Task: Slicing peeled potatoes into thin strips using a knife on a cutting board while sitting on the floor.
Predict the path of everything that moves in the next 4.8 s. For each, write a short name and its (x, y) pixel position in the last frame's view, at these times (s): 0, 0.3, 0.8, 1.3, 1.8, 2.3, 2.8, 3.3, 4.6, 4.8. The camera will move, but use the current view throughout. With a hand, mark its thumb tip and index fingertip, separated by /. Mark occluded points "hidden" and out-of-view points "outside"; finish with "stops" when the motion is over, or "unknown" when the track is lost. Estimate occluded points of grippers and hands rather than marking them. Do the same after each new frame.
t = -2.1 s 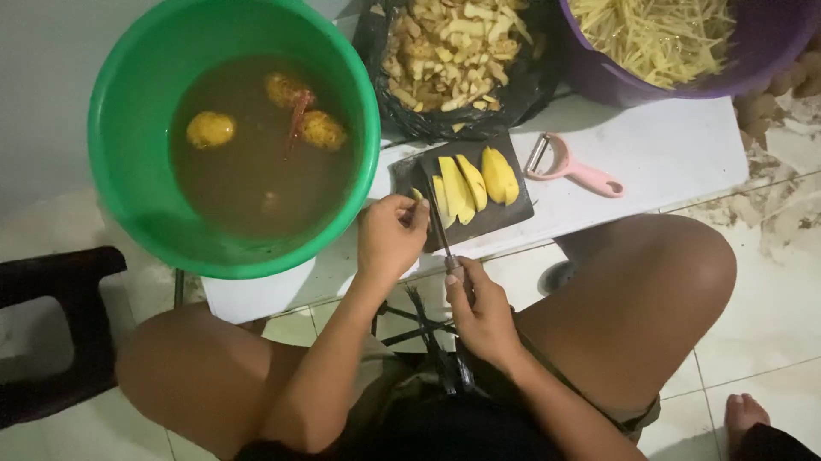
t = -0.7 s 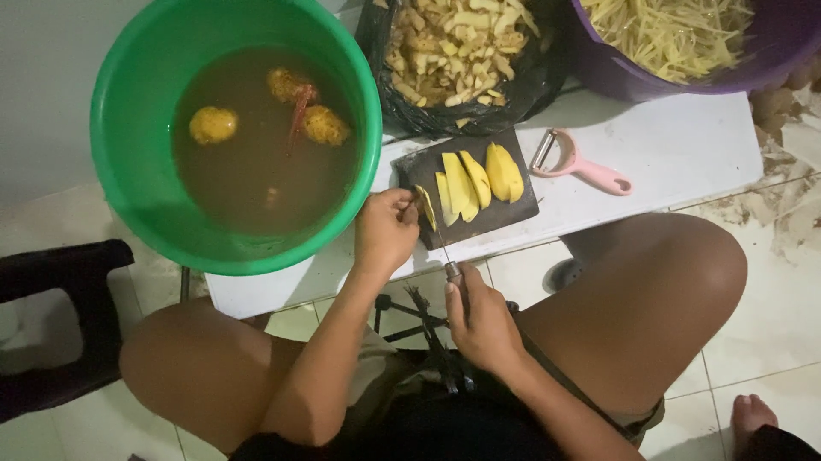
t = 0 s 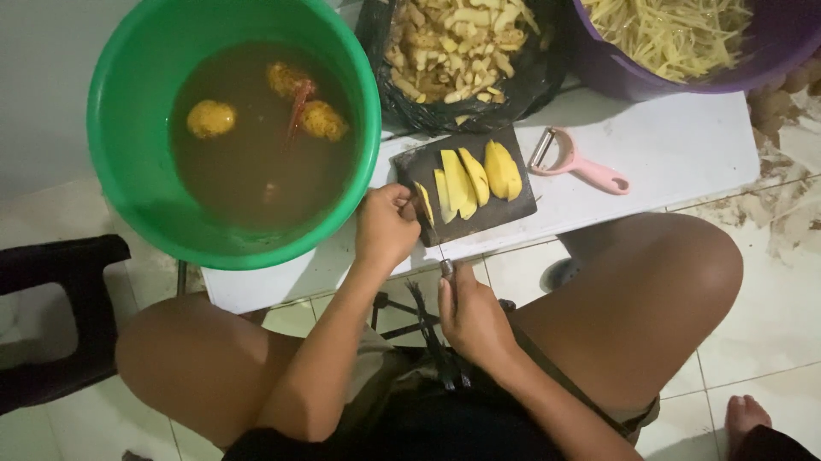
kitchen knife: (440, 246) (441, 246) (438, 239) (436, 231) (447, 227) (471, 219) (476, 221) (485, 212) (484, 222) (491, 219)
left hand: (406, 208)/(411, 203) (408, 210)/(413, 203) (412, 205)/(414, 203) (419, 202)/(413, 200) (410, 203)/(414, 197) (418, 205)/(421, 186) (436, 229)/(425, 195) (424, 282)/(408, 247) (451, 311)/(443, 277) (435, 311)/(425, 278)
right hand: (444, 277)/(448, 279) (446, 280)/(451, 285) (442, 273)/(450, 276) (445, 269)/(446, 267) (452, 266)/(455, 260) (471, 255)/(462, 253) (479, 260)/(475, 245) (488, 251)/(492, 229) (485, 254)/(490, 235) (490, 256)/(497, 236)

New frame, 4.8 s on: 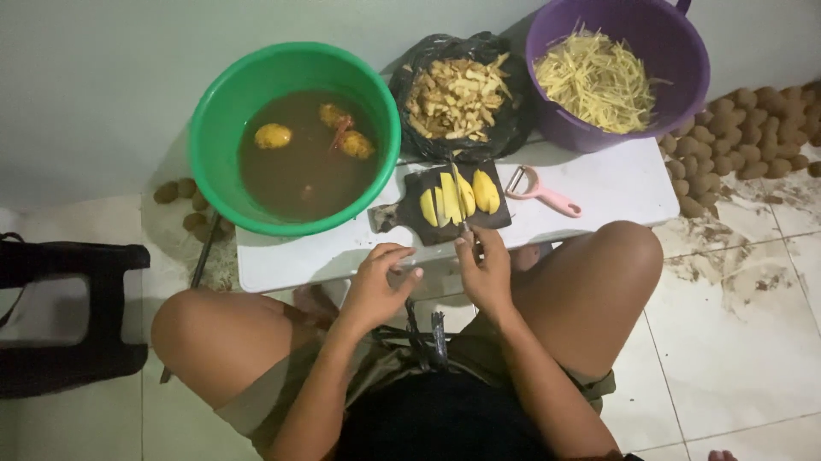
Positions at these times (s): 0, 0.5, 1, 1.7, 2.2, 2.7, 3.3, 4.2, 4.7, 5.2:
kitchen knife: (463, 214) (452, 214) (446, 223) (450, 220) (460, 217) (483, 203) (456, 215) (464, 218) (485, 206) (496, 206)
left hand: (420, 270)/(413, 253) (418, 258)/(412, 242) (386, 226)/(383, 208) (391, 226)/(392, 209) (392, 269)/(396, 258) (391, 267)/(392, 255) (407, 256)/(411, 247) (420, 202)/(425, 190) (440, 210)/(441, 182) (450, 216)/(449, 173)
right hand: (463, 240)/(468, 230) (455, 239)/(460, 229) (447, 262)/(456, 242) (451, 260)/(459, 242) (461, 245)/(469, 228) (480, 231)/(488, 216) (460, 252)/(473, 232) (467, 254)/(473, 236) (485, 242)/(492, 227) (492, 243)/(501, 226)

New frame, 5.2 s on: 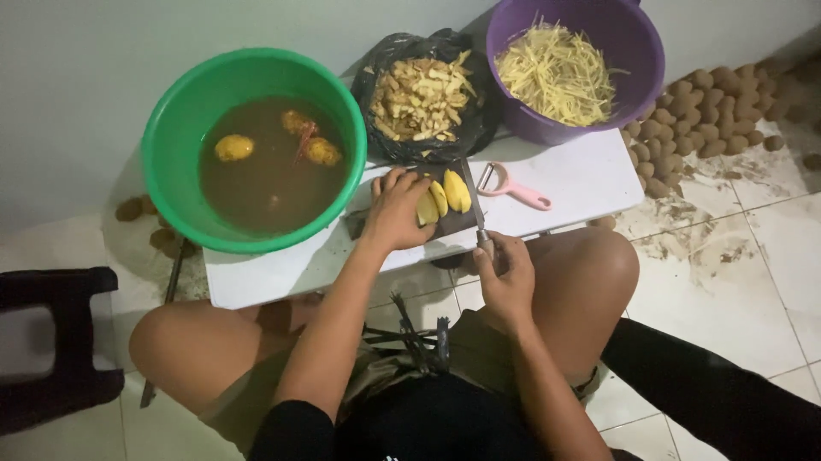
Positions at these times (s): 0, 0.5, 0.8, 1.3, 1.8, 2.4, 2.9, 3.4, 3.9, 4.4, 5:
kitchen knife: (478, 215) (492, 213) (492, 215) (415, 248) (424, 245) (414, 251) (428, 241) (410, 248) stops
peeled potato wedge: (439, 197) (449, 204) (445, 183) (368, 209) (378, 208) (384, 209) (383, 209) (387, 203) (392, 204) (386, 191) (394, 191)
left hand: (432, 227)/(428, 182) (426, 201)/(431, 194) (437, 188)/(435, 178) (368, 216)/(367, 225) (393, 217)/(375, 220) (394, 231)/(386, 209) (395, 234)/(383, 209) (390, 222)/(387, 207) (391, 215)/(387, 211) (387, 207)/(386, 212) (390, 214)/(386, 217)
right hand: (477, 254)/(485, 235) (490, 251)/(497, 233) (492, 248)/(495, 231) (430, 277)/(427, 265) (431, 271)/(437, 259) (423, 285)/(425, 274) (431, 274)/(436, 262) (415, 280)/(419, 268) (420, 280)/(425, 264) (421, 276)/(424, 263) (418, 285)/(427, 263)

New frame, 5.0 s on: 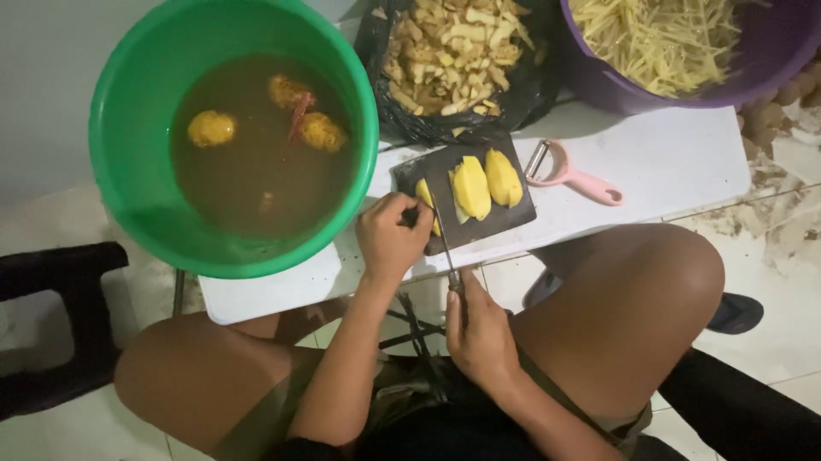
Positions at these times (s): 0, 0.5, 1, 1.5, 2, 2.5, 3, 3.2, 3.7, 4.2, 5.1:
kitchen knife: (448, 256) (448, 257) (447, 255) (445, 252) (448, 258) (445, 256) (447, 258) (446, 257) (443, 253) (445, 250) (459, 243)
left hand: (420, 208)/(415, 212) (421, 208)/(415, 214) (423, 209)/(414, 217) (420, 209)/(415, 218) (418, 205)/(413, 215) (418, 208)/(415, 217) (421, 207)/(417, 215) (419, 209)/(415, 217) (420, 208)/(415, 219) (418, 209)/(414, 217) (482, 235)/(453, 208)
right hand: (452, 301)/(465, 271) (453, 302)/(465, 272) (452, 300)/(463, 273) (447, 289)/(457, 260) (452, 300)/(461, 276) (451, 293)/(458, 267) (452, 296)/(458, 271) (451, 297)/(458, 271) (446, 289)/(456, 265) (449, 289)/(459, 265) (462, 279)/(470, 253)

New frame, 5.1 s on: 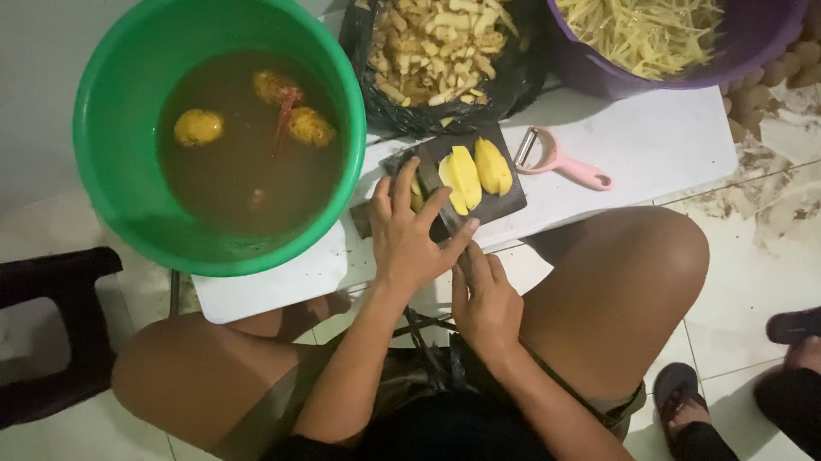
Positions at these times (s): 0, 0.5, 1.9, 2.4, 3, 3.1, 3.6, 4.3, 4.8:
kitchen knife: (455, 230) (455, 233) (438, 245) (449, 237) (450, 236) (445, 237) (437, 240) stops
left hand: (478, 221)/(449, 195) (406, 190)/(401, 185) (411, 207)/(405, 192) (417, 193)/(411, 202) (416, 189)/(413, 187) (415, 187)/(414, 184) (405, 187)/(408, 187) (409, 193)/(410, 195) (410, 190)/(411, 202)
right hand: (460, 266)/(467, 240) (461, 270)/(462, 246) (441, 287)/(453, 263) (452, 274)/(460, 256) (457, 274)/(453, 255) (454, 276)/(449, 260) (443, 278)/(446, 262) stops

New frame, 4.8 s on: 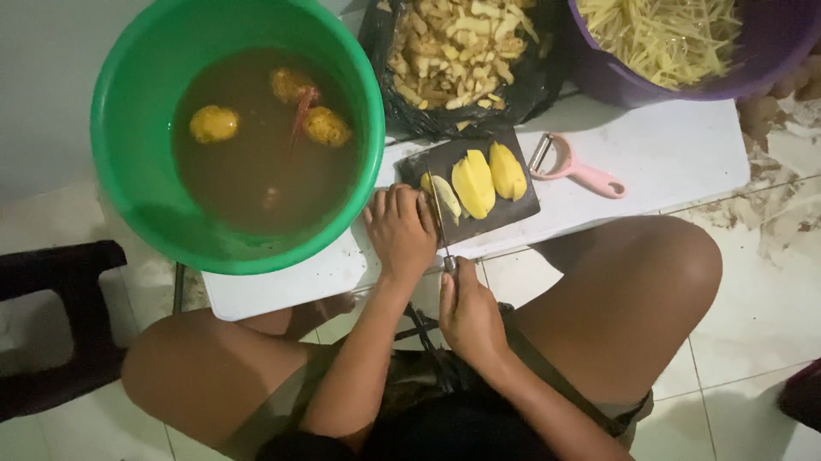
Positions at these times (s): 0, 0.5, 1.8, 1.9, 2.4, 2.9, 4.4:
kitchen knife: (445, 241) (442, 234) (452, 238) (460, 238) (480, 233) (479, 241) (453, 243)
peeled potato wedge: (427, 190) (426, 189) (426, 194) (428, 192) (436, 207) (441, 198) (434, 192)
left hand: (421, 192)/(421, 204) (423, 191)/(421, 207) (421, 193)/(418, 203) (423, 192)/(419, 203) (467, 220)/(458, 201) (489, 223)/(473, 202) (424, 195)/(425, 191)
right hand: (450, 277)/(453, 262) (447, 270)/(451, 257) (461, 275)/(460, 274) (468, 273)/(469, 268) (483, 270)/(495, 249) (482, 279)/(491, 254) (457, 280)/(459, 268)

